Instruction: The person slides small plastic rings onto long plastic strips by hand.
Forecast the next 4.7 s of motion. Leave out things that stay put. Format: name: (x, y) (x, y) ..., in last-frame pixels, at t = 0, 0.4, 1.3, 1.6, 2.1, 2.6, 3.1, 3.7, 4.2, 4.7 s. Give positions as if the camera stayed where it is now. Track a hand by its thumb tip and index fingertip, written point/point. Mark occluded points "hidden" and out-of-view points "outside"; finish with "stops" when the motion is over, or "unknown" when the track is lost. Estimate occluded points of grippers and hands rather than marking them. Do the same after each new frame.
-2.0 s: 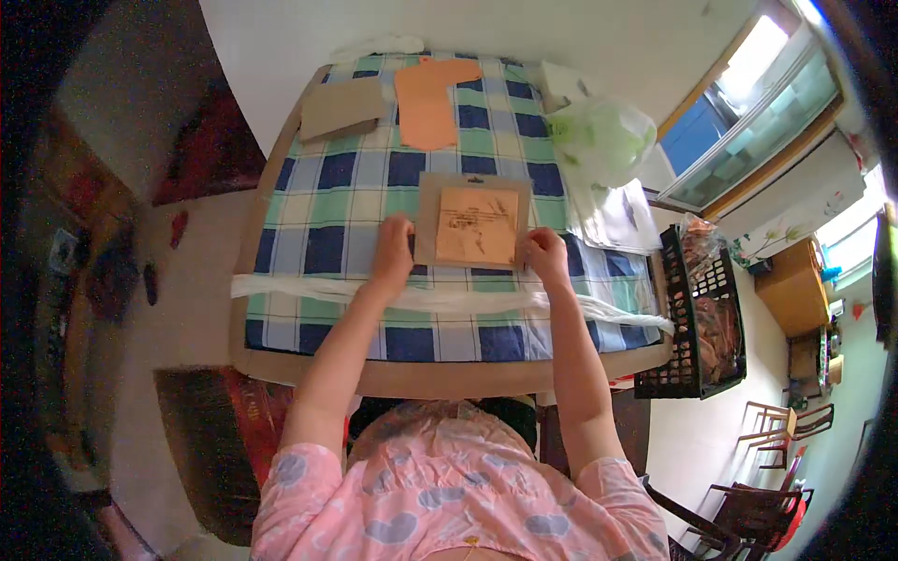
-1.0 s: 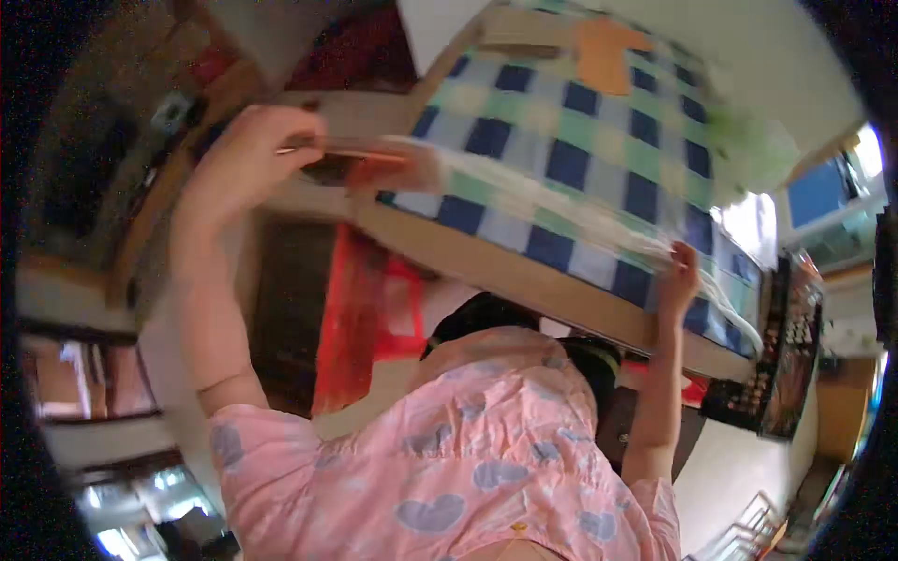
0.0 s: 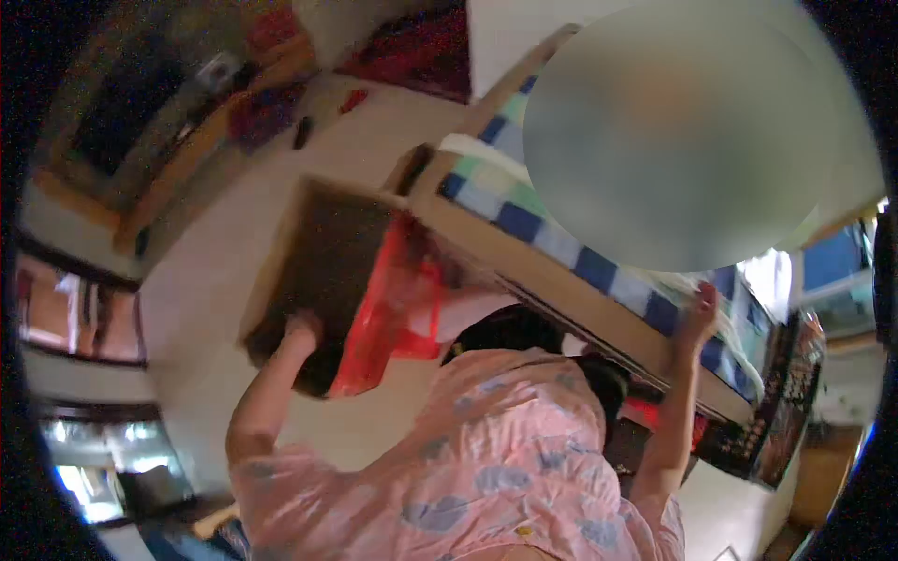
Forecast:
thin white string: hidden hidden (635, 221) (662, 217) (645, 208) (651, 276) (656, 265) (661, 298) (661, 293) (657, 287)
left hand: (318, 324)/(319, 313) (536, 234)/(534, 231) (621, 237)/(632, 220) (655, 219)/(658, 203) (612, 198)/(629, 177) (641, 292)/(644, 275) (650, 286)/(661, 252) (644, 329)/(656, 303) (636, 328)/(654, 298) (641, 312)/(660, 287)
right hand: (698, 291)/(699, 283) (660, 250)/(661, 247) (643, 224)/(643, 224) (649, 226)/(660, 205) (668, 231)/(659, 232) (669, 275)/(667, 269) (667, 287)/(670, 279) (662, 301)/(670, 281) (673, 306)/(680, 290) (669, 306)/(675, 289)

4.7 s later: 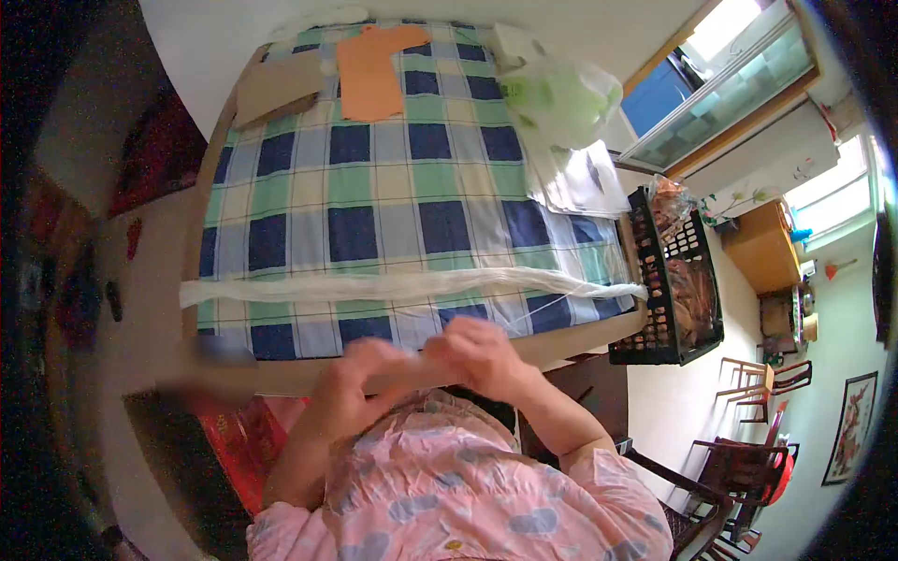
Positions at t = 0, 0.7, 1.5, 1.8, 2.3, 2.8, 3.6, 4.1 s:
thin white string: (413, 362) (420, 329) (416, 341) (415, 351) (418, 363) (411, 336) (413, 337) (421, 332)
left hand: (407, 405)/(413, 363) (410, 361)/(417, 337) (408, 352)/(409, 341) (418, 362)/(413, 353) (411, 340)/(419, 343) (400, 341)/(402, 342) (408, 343)/(411, 341) (417, 344)/(414, 341)
right hand: (444, 361)/(435, 348) (433, 362)/(426, 356) (434, 351)/(433, 344) (435, 362)/(427, 349) (446, 362)/(437, 360) (452, 346)/(447, 337) (425, 350)/(421, 343) (430, 353)/(426, 350)

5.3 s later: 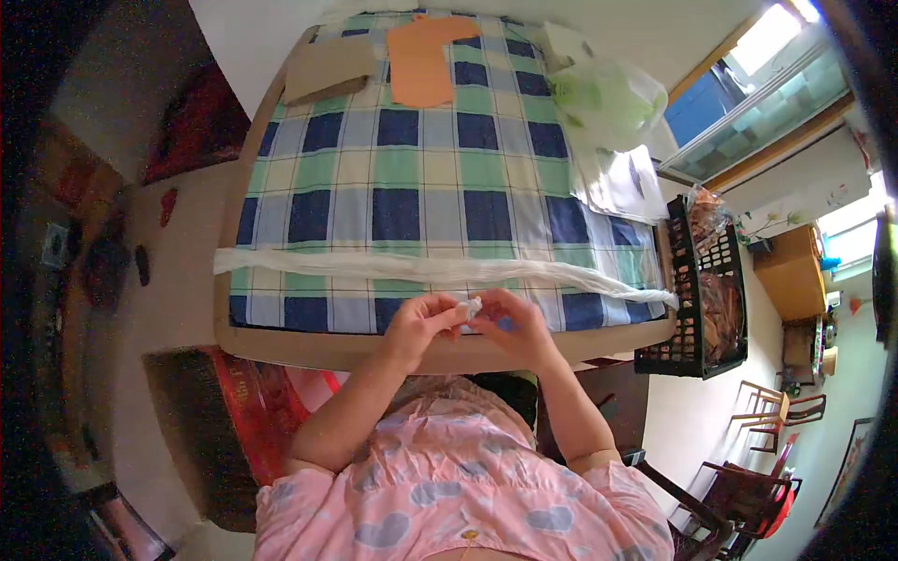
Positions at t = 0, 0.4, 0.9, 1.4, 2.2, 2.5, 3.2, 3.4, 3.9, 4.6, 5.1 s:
thin white string: (471, 306) (481, 334) (473, 323) (463, 304) (460, 309) (551, 265) (610, 226) stops
thin white string: hidden hidden hidden hidden hidden hidden hidden (478, 232) (470, 258) (457, 300) (460, 302)
left hand: (462, 311)/(462, 311) (475, 342)/(475, 343) (467, 326)/(462, 323) (458, 311)/(458, 312) (453, 329)/(456, 320) (466, 317)/(473, 309) (428, 232)/(425, 226) (457, 233)/(455, 225) (493, 258)/(497, 236) (434, 310)/(432, 268) (469, 359)/(471, 325)
right hand: (478, 321)/(475, 304) (470, 314)/(469, 307) (473, 318)/(469, 308) (469, 326)/(464, 322) (477, 318)/(475, 312) (549, 261)/(549, 260) (615, 238)/(619, 220) (520, 266)/(519, 247) (465, 275)/(482, 236) (483, 316)/(476, 318) (484, 335)/(481, 333)

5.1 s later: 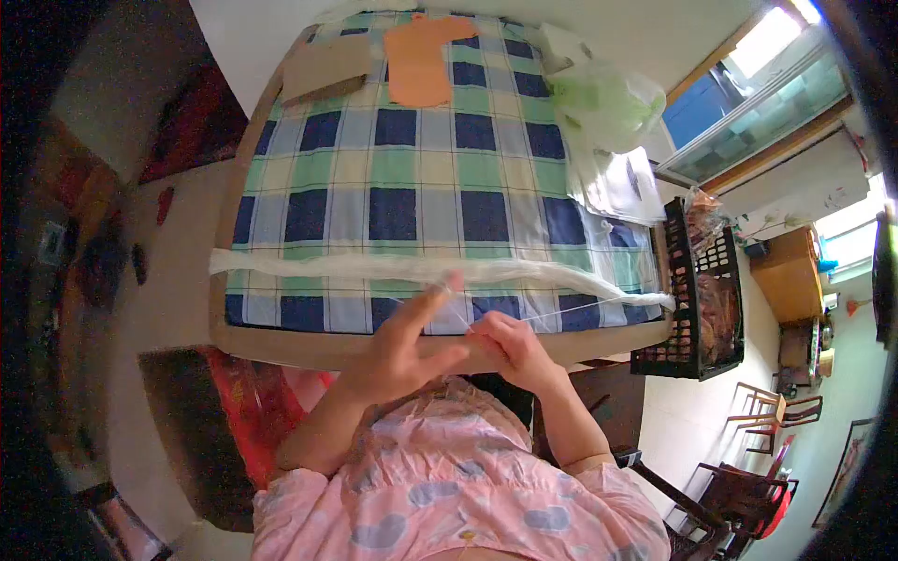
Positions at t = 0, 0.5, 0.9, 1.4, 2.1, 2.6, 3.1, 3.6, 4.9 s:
thin white string: (456, 303) (458, 328) (455, 371) (452, 371) (441, 304) (456, 324) (457, 337) (452, 354) (464, 334)
left hand: (465, 360)/(467, 325) (468, 376)/(468, 334) (441, 403)/(455, 378) (437, 397)/(451, 373) (443, 348)/(452, 331) (445, 339)/(447, 329) (452, 347)/(450, 342) (436, 317)/(449, 322) (460, 339)/(456, 333)
right hand: (480, 336)/(477, 334) (478, 351)/(470, 346) (486, 339)/(478, 334) (475, 350)/(468, 340) (464, 361)/(454, 351) (475, 330)/(469, 320) (467, 352)/(462, 338) (477, 371)/(471, 362) (463, 348)/(464, 337)

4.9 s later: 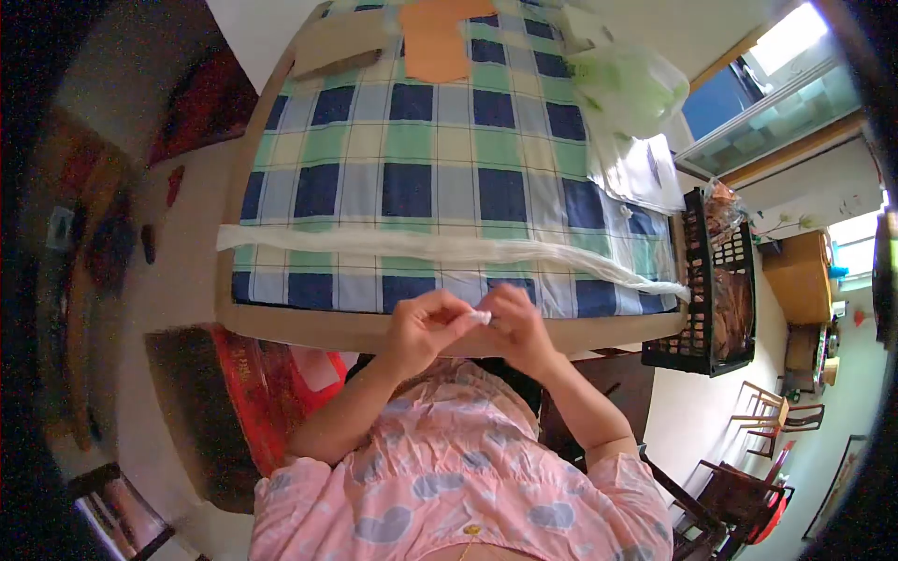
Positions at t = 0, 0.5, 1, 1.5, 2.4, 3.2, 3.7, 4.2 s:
thin white string: (481, 317) (474, 308) (490, 279) (638, 217) stops
thin white string: hidden hidden hidden hidden (504, 218) (475, 329) (480, 345) (474, 335)
left hand: (475, 322)/(470, 315) (469, 309)/(464, 308) (479, 294)/(475, 287) (464, 223)/(463, 223) (483, 217)/(482, 210) (460, 371)/(468, 347) (462, 387)/(484, 346) (455, 380)/(473, 341)
right hand: (477, 331)/(478, 320) (480, 328)/(478, 322) (490, 287)/(492, 290) (643, 213)/(644, 209) (536, 256)/(549, 217) (493, 300)/(488, 298) (497, 314)/(491, 309) (495, 315)/(486, 306)

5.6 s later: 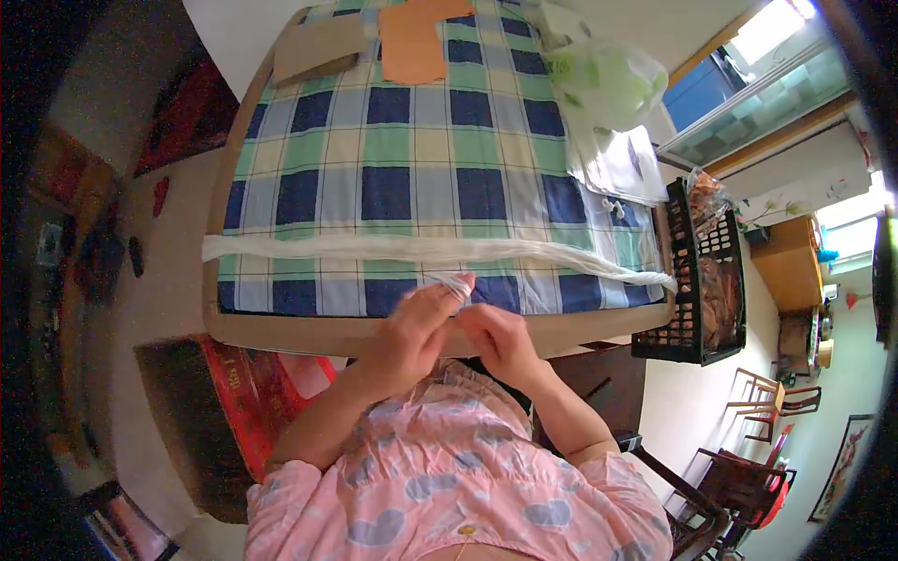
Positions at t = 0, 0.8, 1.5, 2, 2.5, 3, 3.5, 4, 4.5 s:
thin white string: (455, 288) (452, 317) (450, 324) (442, 277) (432, 299) (460, 302) (454, 296) (462, 281) (630, 210)
left hand: (451, 331)/(462, 302) (455, 327)/(452, 320) (447, 312)/(452, 317) (437, 289)/(439, 287) (424, 304)/(422, 302) (445, 320)/(443, 311) (442, 309)/(440, 302) (450, 297)/(445, 292) (458, 305)/(467, 295)
right hand: (471, 324)/(464, 320) (467, 331)/(463, 317) (475, 330)/(476, 325) (470, 312)/(480, 293) (470, 332)/(466, 328) (463, 315)/(462, 306) (463, 324)/(461, 321) (467, 296)/(471, 292) (629, 203)/(629, 202)

